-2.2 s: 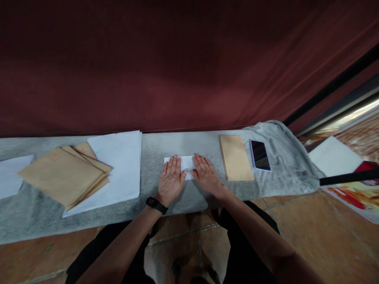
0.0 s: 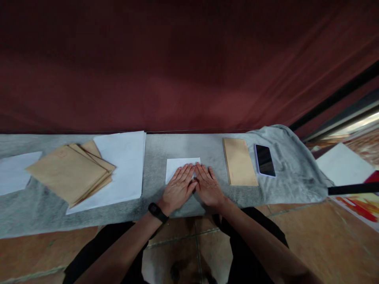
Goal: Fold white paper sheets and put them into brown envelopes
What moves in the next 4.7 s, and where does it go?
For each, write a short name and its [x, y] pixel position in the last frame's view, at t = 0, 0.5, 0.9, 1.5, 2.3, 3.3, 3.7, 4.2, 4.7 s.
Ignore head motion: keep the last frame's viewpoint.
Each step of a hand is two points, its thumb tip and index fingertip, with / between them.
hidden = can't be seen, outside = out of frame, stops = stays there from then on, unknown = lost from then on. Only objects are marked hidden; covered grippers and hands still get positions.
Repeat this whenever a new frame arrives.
left hand: [196, 184]/[195, 169] [199, 180]/[202, 168] [202, 175]/[204, 164] [177, 165]/[177, 158] [172, 157]/[172, 160] [170, 164]/[170, 146] [180, 168]/[182, 156] [184, 186]/[190, 169] [183, 184]/[179, 168]
right hand: [196, 181]/[194, 168] [180, 202]/[184, 187] [179, 203]/[183, 187] [186, 190]/[190, 173] [187, 179]/[183, 165] [201, 171]/[200, 161] [200, 172]/[201, 160] [179, 182]/[181, 167] [186, 181]/[192, 165]

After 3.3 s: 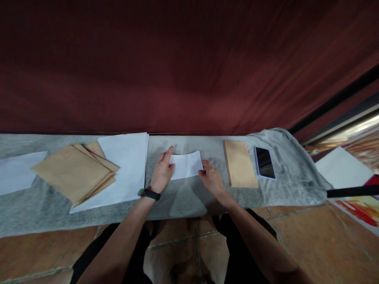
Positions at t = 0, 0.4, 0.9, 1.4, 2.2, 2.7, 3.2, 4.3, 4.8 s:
left hand: [172, 165]/[172, 147] [182, 169]/[184, 157] [186, 186]/[191, 170] [185, 185]/[181, 169] [185, 173]/[187, 159] [182, 169]/[178, 158] [182, 168]/[173, 157] [197, 185]/[198, 171] [198, 174]/[200, 164]
right hand: [202, 173]/[201, 163] [202, 173]/[202, 162] [181, 182]/[183, 167] [188, 181]/[194, 166] [182, 168]/[184, 159] [186, 168]/[192, 157] [191, 167]/[198, 155] [199, 166]/[201, 156] [202, 166]/[202, 156]

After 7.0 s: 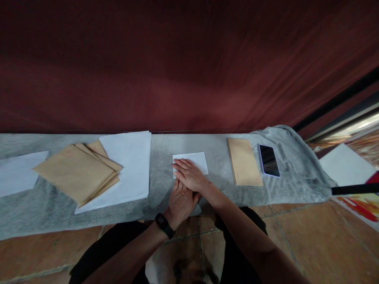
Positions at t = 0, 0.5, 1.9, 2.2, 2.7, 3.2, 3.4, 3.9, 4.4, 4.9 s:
folded white paper: [190, 164] [189, 165] [191, 164] [189, 164] [189, 164] [189, 165] [189, 164] [190, 164] [189, 164] [185, 153]
left hand: [199, 192]/[193, 176] [196, 188]/[189, 172] [187, 168]/[176, 156] [199, 172]/[199, 161] [205, 174]/[208, 164] [206, 167]/[206, 157] [203, 164]/[202, 154] [203, 174]/[200, 161] [198, 174]/[202, 167] [178, 154]/[176, 152]
right hand: [174, 174]/[172, 166] [186, 169]/[184, 159] [200, 173]/[204, 159] [203, 175]/[204, 160] [210, 178]/[205, 166] [211, 177]/[205, 171] [211, 177]/[204, 170] [211, 167]/[207, 164] [212, 161]/[207, 162] [206, 155]/[205, 152]

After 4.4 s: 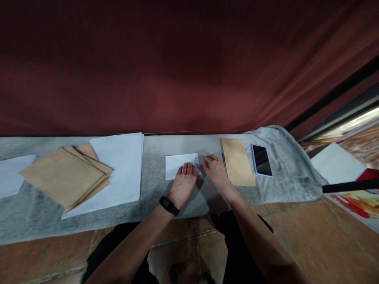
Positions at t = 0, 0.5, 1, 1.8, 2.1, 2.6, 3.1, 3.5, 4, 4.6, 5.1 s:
folded white paper: [182, 166] [176, 155] [183, 164] [185, 168] stops
left hand: [191, 175]/[196, 168] [169, 156]/[167, 153] [170, 165]/[164, 156] [187, 178]/[188, 165] [181, 175]/[181, 162] [181, 171]/[171, 158] [182, 171]/[174, 158] [203, 190]/[205, 176] [200, 175]/[201, 163] [193, 179]/[192, 164] [187, 178]/[185, 164]
right hand: [205, 162]/[201, 163] [198, 156]/[198, 153] [199, 165]/[196, 165] [188, 168]/[186, 159] [184, 174]/[187, 162] [189, 174]/[196, 160] [194, 172]/[200, 160] [206, 167]/[199, 161] [204, 166]/[199, 161] [198, 174]/[200, 159] [190, 175]/[189, 164]

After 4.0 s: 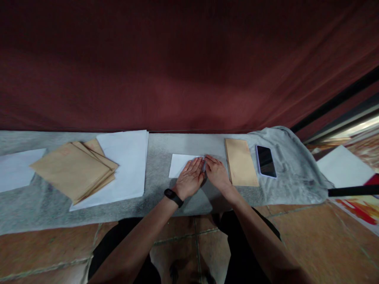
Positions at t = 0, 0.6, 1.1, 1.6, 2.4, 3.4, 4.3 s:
left hand: [203, 174]/[204, 162] [196, 177]/[195, 162] [190, 176]/[189, 162] [184, 173]/[177, 158] [180, 172]/[173, 156] [187, 180]/[187, 166] [177, 172]/[173, 159]
right hand: [207, 165]/[203, 159] [201, 172]/[204, 158] [193, 174]/[192, 162] [194, 175]/[197, 162] [202, 175]/[203, 162] [191, 177]/[194, 163] [198, 175]/[202, 162]

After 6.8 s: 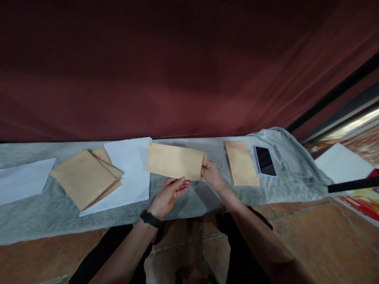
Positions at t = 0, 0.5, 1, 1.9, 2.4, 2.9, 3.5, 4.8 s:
folded white paper: [191, 168] [191, 168] [191, 168] [191, 168] [191, 168] [191, 168] [190, 169] [207, 153]
brown envelope: [176, 162] [182, 171] [187, 172] [185, 172] [191, 184] [179, 177] [153, 169] [161, 172]
left hand: [187, 179]/[185, 182] [188, 188]/[187, 162] [187, 188]/[191, 165] [186, 186]/[188, 161] [187, 195]/[198, 174] [179, 188]/[190, 167] [157, 180]/[153, 154] [165, 185]/[166, 158]
right hand: [193, 165]/[191, 166] [199, 172]/[196, 171] [202, 174]/[198, 171] [209, 168]/[207, 169] unknown

